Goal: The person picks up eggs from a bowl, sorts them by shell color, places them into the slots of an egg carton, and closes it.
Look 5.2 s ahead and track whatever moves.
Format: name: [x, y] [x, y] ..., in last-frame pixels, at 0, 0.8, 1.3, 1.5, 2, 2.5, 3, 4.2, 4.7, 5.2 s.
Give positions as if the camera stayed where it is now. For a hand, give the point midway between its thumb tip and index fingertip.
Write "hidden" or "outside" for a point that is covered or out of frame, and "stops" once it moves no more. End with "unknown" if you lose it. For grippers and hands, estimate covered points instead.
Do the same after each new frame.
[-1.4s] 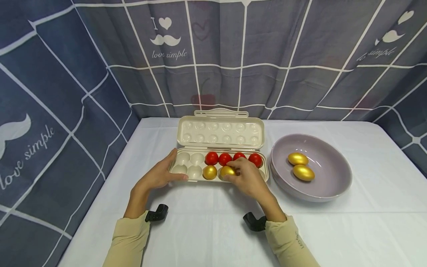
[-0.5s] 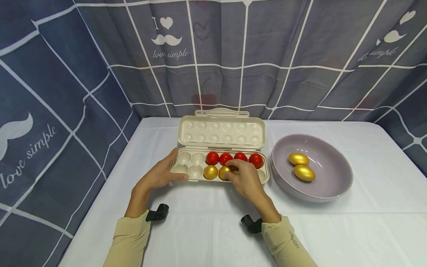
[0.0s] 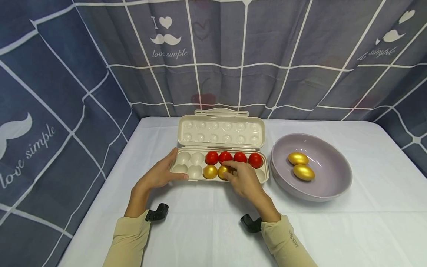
right hand: [220, 171] [223, 168] [228, 163] [229, 163] [234, 160] [239, 157] [249, 153] [266, 150] [275, 150] [284, 151]

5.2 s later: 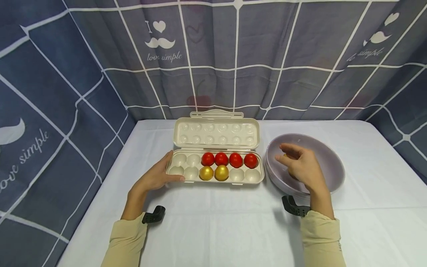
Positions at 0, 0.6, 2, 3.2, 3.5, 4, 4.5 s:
golden egg: [298, 171] [298, 171] [291, 173] [286, 163] [286, 157] [278, 151] [272, 151]
right hand: [278, 151] [288, 156] [284, 172] [281, 162] [281, 156] [276, 151] [269, 151]

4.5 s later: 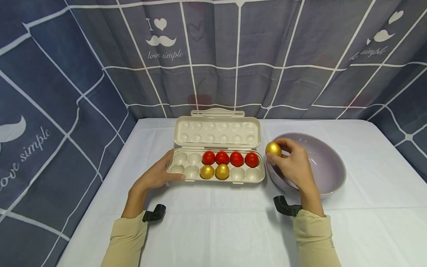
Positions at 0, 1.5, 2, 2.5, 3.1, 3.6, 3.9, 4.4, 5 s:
golden egg: [274, 151] [252, 154] [243, 160] [238, 165] [237, 170] stops
right hand: [270, 150] [248, 154] [239, 161] [234, 166] [231, 170] [233, 172] [233, 172] [235, 169] [241, 160]

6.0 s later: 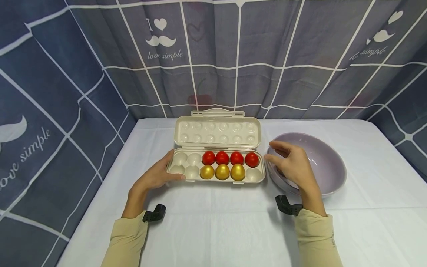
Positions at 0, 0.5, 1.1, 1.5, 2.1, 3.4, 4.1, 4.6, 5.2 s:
golden egg: [286, 165] [286, 165] [286, 165] [286, 165] [286, 164] [285, 160] [283, 157] [283, 155] [277, 151]
right hand: [267, 151] [274, 152] [280, 151] [281, 154] [280, 158] [282, 160] [281, 158] [280, 155] [274, 151]

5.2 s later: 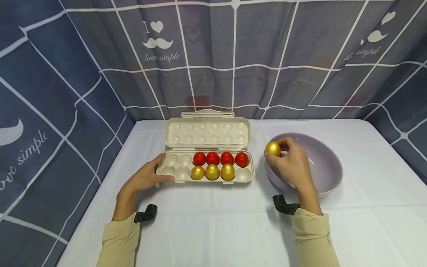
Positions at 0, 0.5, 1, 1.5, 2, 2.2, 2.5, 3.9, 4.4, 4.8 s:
golden egg: [273, 151] [261, 149] [250, 154] [245, 162] [242, 170] [242, 172] stops
right hand: [271, 151] [259, 150] [247, 154] [240, 162] [239, 170] [240, 173] [238, 175] [245, 126] [243, 122] [238, 133]

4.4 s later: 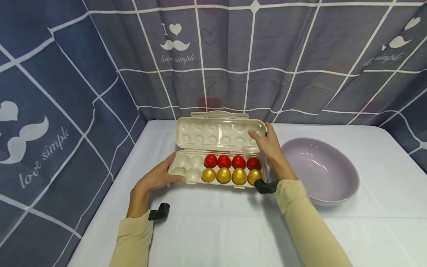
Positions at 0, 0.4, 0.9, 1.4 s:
cream plastic egg carton: [219, 151] [218, 157] [214, 165] [216, 170]
left hand: [181, 164] [179, 166] [171, 157] [181, 171]
right hand: [256, 125] [252, 137] [247, 164] [241, 180]

